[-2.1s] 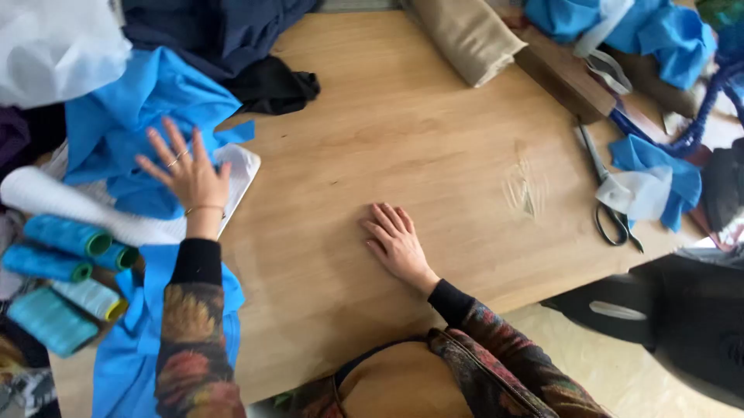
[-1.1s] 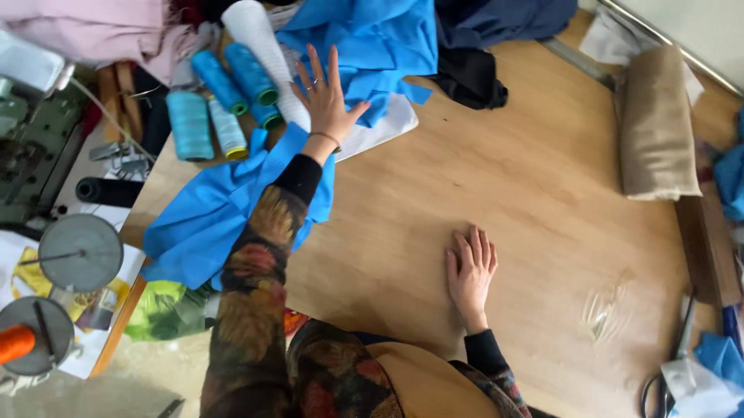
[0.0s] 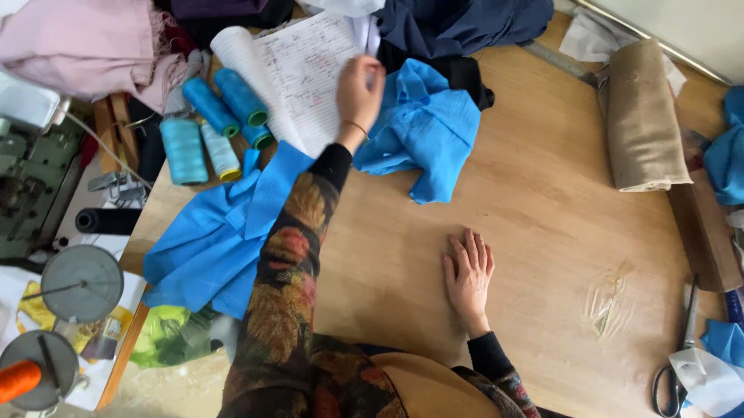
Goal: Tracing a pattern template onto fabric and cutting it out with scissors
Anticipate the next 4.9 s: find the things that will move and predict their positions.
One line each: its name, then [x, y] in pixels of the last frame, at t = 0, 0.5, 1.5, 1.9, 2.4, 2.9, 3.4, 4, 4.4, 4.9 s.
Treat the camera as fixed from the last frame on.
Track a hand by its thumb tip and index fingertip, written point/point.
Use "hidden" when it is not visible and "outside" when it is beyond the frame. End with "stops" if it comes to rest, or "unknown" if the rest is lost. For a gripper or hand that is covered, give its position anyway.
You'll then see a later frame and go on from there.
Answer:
crumpled bright blue fabric piece: [421, 128] [421, 128] [421, 128] [421, 128] [450, 123] [416, 112] [489, 161] stops
sheer translucent white fabric: [343, 7] [343, 7] [407, 88] [419, 139] [400, 129] [364, 70] [364, 93] stops
large white interfacing fabric sheet: [366, 33] [361, 32] [465, 193] [574, 294] [582, 287] [570, 280] [600, 315] [586, 293] [552, 292] [512, 237]
left hand: [381, 67]/[379, 64] [370, 44]/[351, 26] [451, 270]/[469, 263] [526, 322]/[531, 306] [428, 178]/[438, 161] [362, 121]/[356, 107] [519, 251]/[525, 225] [543, 237]/[537, 228] [491, 264]/[481, 254] [409, 204]/[401, 196]
right hand: [446, 257]/[452, 239] [444, 255]/[452, 237] [531, 267]/[514, 240] [615, 326]/[611, 308] [525, 323]/[558, 294] [535, 292]/[547, 272] [642, 416]/outside [571, 331]/[577, 335] [573, 305]/[580, 297] [568, 284]/[578, 295]

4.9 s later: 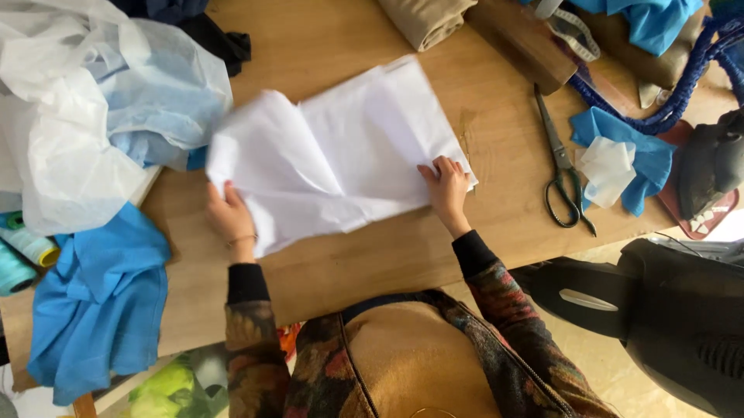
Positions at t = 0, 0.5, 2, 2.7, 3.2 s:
large white interfacing fabric sheet: [339, 157] [332, 158] [261, 176] [260, 190] [278, 217]
left hand: [228, 185]/[218, 183] [313, 192]/[313, 182] [116, 198]/[91, 197] [311, 149]/[309, 102] [303, 176]/[302, 177]
right hand: [417, 167]/[434, 171] [319, 241]/[313, 225] [416, 137]/[423, 112] [388, 118]/[386, 116] [445, 167]/[444, 155]

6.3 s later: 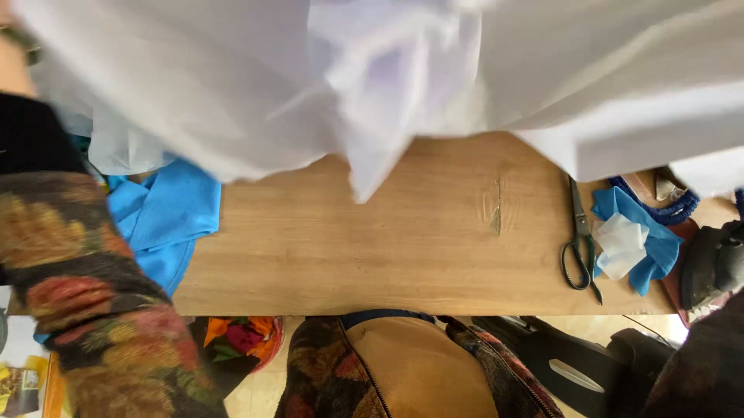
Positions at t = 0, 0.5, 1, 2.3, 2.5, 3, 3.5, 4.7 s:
large white interfacing fabric sheet: hidden hidden [322, 141] [320, 150] [322, 149] [319, 162] [329, 148] [348, 133]

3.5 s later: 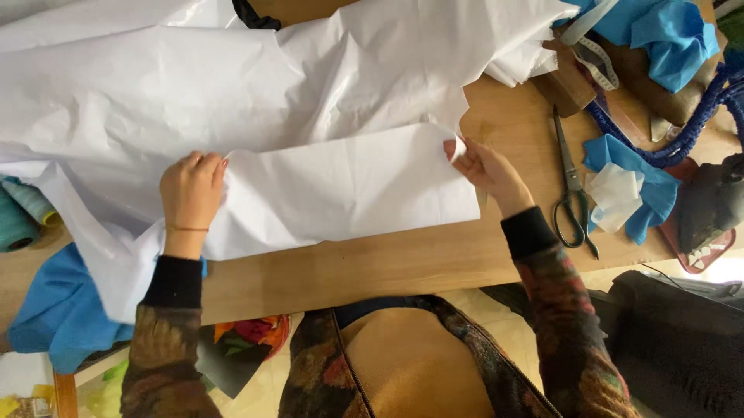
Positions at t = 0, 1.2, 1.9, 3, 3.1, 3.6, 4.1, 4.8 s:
large white interfacing fabric sheet: [285, 139] [303, 120] [269, 130] [287, 133] [291, 128] [290, 119] [291, 130] [326, 130]
left hand: [224, 162]/[214, 172] [237, 107]/[229, 103] [218, 209]/[223, 218] [290, 166]/[284, 159] [288, 155]/[286, 154] [302, 134]/[300, 136] [364, 186]/[362, 161] [394, 209]/[385, 194]
right hand: [467, 140]/[459, 136] [443, 130]/[456, 105] [447, 141]/[454, 149] [445, 145]/[451, 136] [447, 139]/[453, 131] [451, 127]/[456, 121] [446, 178]/[455, 160] [490, 225]/[496, 218]

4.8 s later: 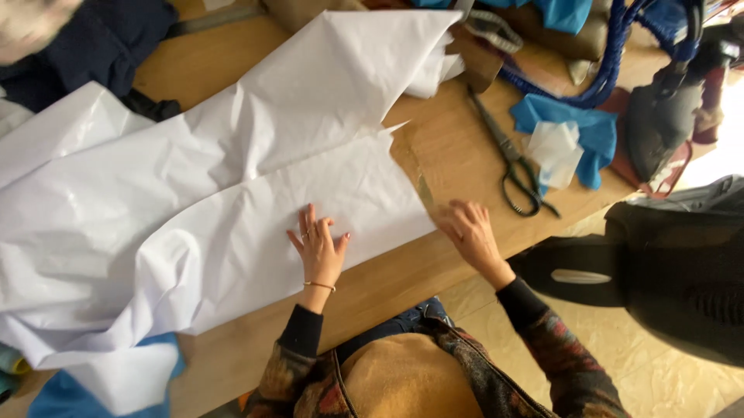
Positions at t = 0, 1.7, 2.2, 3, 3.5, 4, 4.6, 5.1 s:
curved cardboard pattern template: hidden hidden [435, 205] [369, 219] [375, 199] [363, 201] [363, 201] [379, 185]
short dark pencil: hidden hidden hidden hidden hidden hidden [428, 196] [430, 211]
left hand: [348, 237]/[332, 227] [394, 230]/[369, 206] [433, 223]/[433, 231] outside outside outside [370, 217]/[344, 195] [405, 210]/[382, 186]

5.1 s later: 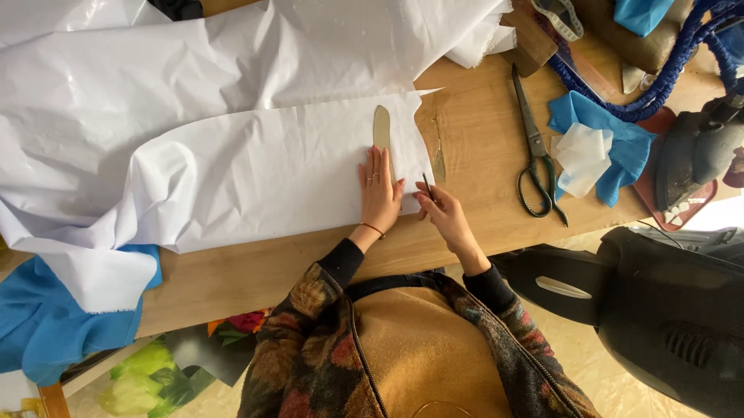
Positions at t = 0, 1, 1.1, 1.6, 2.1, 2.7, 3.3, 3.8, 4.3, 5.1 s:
curved cardboard pattern template: [382, 149] [405, 149] [414, 151] [402, 161] [406, 160] [414, 159] stops
short dark pencil: [429, 189] [413, 188] [405, 194] [422, 194] [426, 202] [449, 204] [448, 203] [440, 202] [482, 189] [485, 180]
left hand: [404, 182]/[386, 151] [400, 166]/[402, 140] [406, 166]/[403, 140] [407, 169]/[398, 137] [411, 178]/[399, 143] [417, 189]/[409, 145] [425, 197]/[411, 144] [429, 198]/[413, 144] stops
right hand: [420, 195]/[418, 184] [422, 191]/[416, 181] [408, 197]/[407, 187] [403, 212]/[420, 185] [416, 210]/[424, 194] [440, 209]/[442, 205] [430, 212]/[442, 205] [421, 214]/[440, 200] [483, 184]/[475, 178] [485, 182]/[493, 169]

